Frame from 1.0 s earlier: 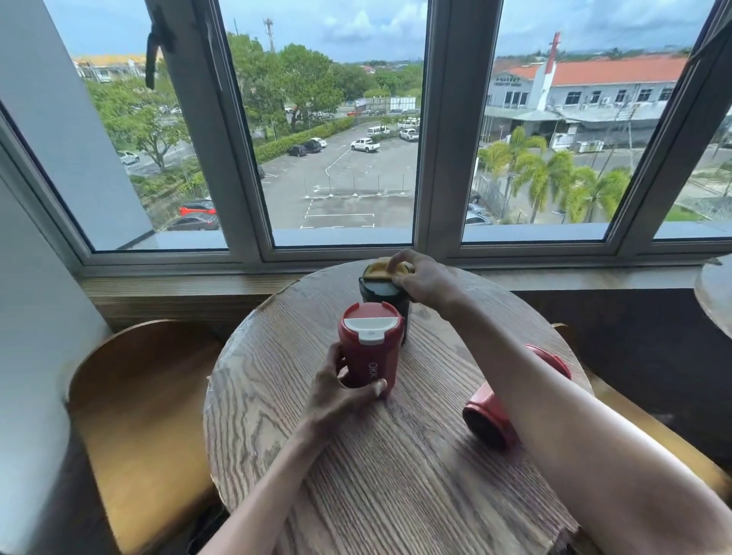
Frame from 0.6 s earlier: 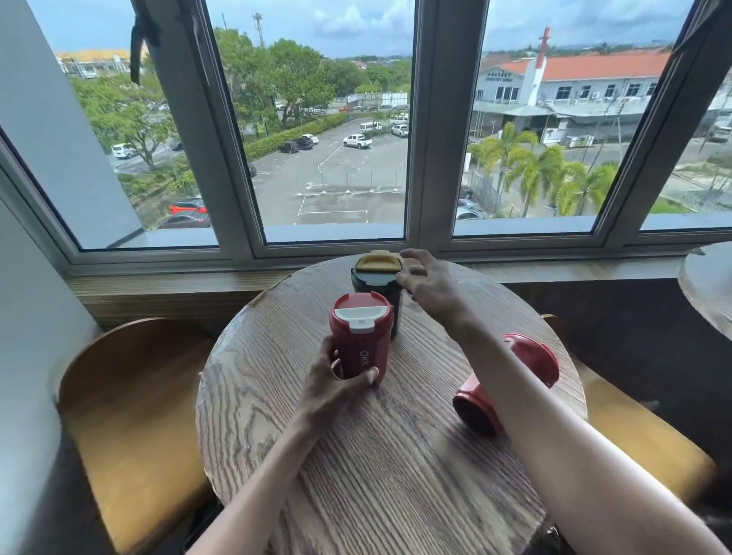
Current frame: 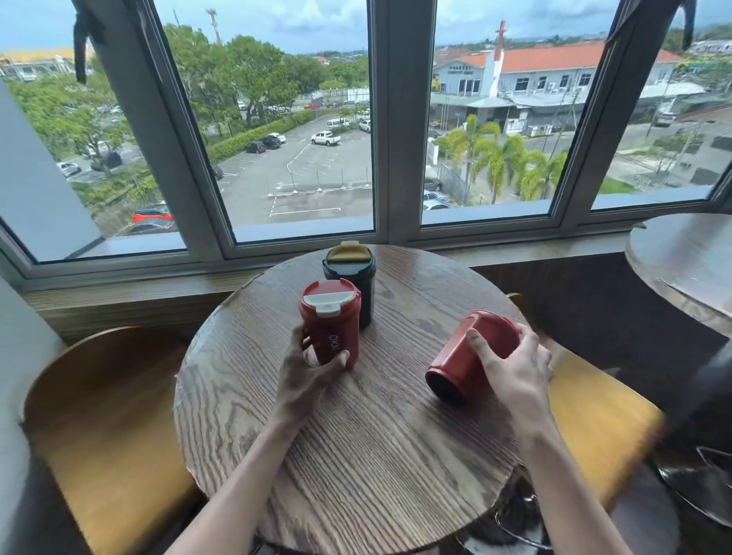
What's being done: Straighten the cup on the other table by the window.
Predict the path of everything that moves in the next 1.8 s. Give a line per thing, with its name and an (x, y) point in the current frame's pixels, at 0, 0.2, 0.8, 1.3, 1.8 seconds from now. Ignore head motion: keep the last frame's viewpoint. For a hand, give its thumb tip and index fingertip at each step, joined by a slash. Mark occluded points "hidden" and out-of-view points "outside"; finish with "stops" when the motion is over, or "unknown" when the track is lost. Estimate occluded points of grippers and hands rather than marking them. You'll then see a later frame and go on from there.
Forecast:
red travel cup with white lid flap: (471, 357) (467, 357) (395, 324) (390, 323) (388, 322)
right hand: (471, 330)/(517, 320) (462, 330)/(505, 319) (369, 345)/(426, 281) (371, 365)/(395, 321) (379, 369)/(398, 330)

